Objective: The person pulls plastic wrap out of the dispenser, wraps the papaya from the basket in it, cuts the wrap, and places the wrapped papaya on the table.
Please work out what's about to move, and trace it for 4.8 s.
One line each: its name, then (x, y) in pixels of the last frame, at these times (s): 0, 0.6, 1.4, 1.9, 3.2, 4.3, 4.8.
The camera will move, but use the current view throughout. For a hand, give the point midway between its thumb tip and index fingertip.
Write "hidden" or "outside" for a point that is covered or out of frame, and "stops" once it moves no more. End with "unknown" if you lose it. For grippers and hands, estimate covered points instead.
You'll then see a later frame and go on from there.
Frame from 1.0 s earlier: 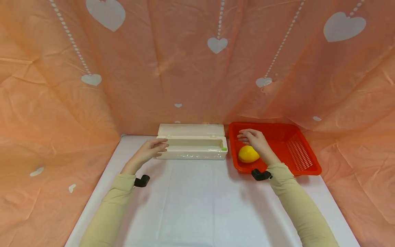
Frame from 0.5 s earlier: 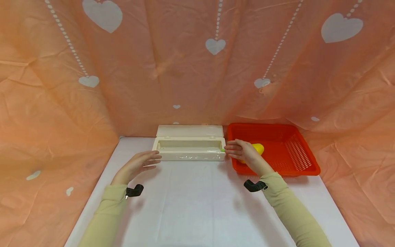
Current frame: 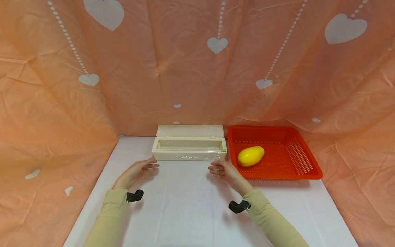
clear plastic wrap sheet: (190, 155) (190, 155) (190, 155) (190, 154) (187, 152) (186, 149) (186, 146)
left hand: (152, 161) (156, 159) (159, 156) (158, 156) (154, 152) (151, 146) (152, 145)
right hand: (211, 163) (217, 163) (216, 157) (215, 157) (213, 154) (212, 147) (213, 142)

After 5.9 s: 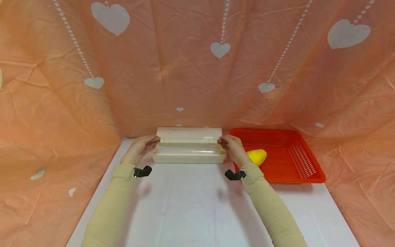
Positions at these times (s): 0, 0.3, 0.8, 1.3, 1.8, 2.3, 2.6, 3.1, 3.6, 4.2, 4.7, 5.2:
clear plastic wrap sheet: (189, 143) (188, 142) (188, 140) (188, 138) (189, 137) (189, 135) (189, 134) (189, 132) (189, 130) (189, 127) (190, 125) (189, 123)
left hand: (154, 137) (152, 137) (151, 134) (151, 130) (151, 127) (152, 125) (151, 122) (150, 117) (150, 114) (151, 110) (151, 106) (148, 102)
right hand: (218, 137) (217, 134) (217, 131) (218, 128) (220, 126) (220, 124) (221, 122) (221, 119) (222, 115) (223, 110) (224, 106) (224, 101)

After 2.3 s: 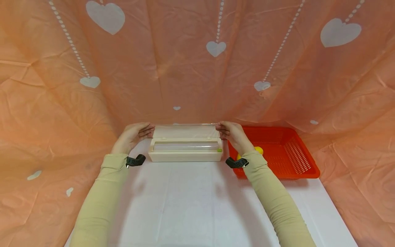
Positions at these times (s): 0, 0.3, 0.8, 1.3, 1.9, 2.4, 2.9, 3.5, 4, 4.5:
clear plastic wrap sheet: (186, 134) (186, 132) (186, 130) (186, 128) (186, 125) (186, 124) (186, 122) (186, 119) (186, 117) (185, 114)
left hand: (149, 124) (148, 121) (147, 116) (147, 113) (148, 109) (147, 105) (144, 101) (146, 95) (144, 91) (143, 87)
right hand: (216, 123) (218, 121) (218, 117) (219, 114) (219, 108) (220, 105) (220, 100) (222, 94) (222, 90) (223, 85)

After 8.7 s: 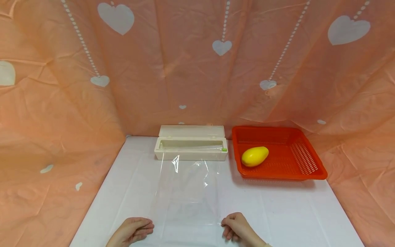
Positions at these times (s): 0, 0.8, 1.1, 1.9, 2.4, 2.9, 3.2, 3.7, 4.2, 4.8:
yellow papaya: (255, 156) (255, 156) (255, 156) (255, 156) (255, 156) (255, 156) (253, 154) (249, 151) (246, 150) (251, 148)
right hand: (218, 226) (221, 205) (221, 193) (264, 141) (270, 142) (268, 142) (265, 146) (253, 148) (249, 147) (252, 146)

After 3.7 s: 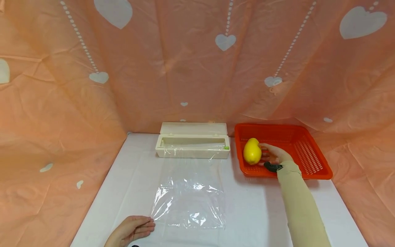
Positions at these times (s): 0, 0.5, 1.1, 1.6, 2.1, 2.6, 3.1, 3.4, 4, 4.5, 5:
yellow papaya: (252, 151) (249, 149) (255, 147) (254, 142) (222, 151) (198, 180) (192, 189) (191, 192) stops
right hand: (257, 146) (252, 146) (256, 144) (253, 138) (222, 147) (197, 174) (190, 185) (188, 188) (188, 187) (188, 187) (189, 183)

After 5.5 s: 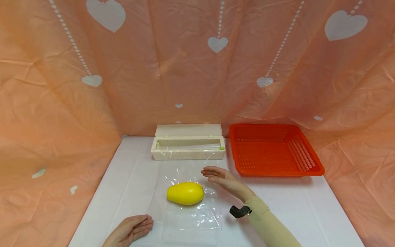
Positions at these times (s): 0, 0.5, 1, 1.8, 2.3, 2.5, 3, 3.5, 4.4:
yellow papaya: (186, 193) (186, 193) (186, 193) (186, 193) (186, 193) (186, 193) (185, 188) (186, 182) (186, 183)
clear plastic wrap sheet: (186, 192) (186, 192) (187, 191) (187, 189) (186, 186) (186, 184) (187, 181) (187, 178) (187, 177)
left hand: (147, 218) (147, 213) (146, 211) (145, 209) (143, 207) (143, 203) (145, 192) (149, 184) (154, 180)
right hand: (204, 175) (221, 207) (217, 219) (216, 224) (216, 211) (216, 204) (218, 191) (216, 181) (216, 175)

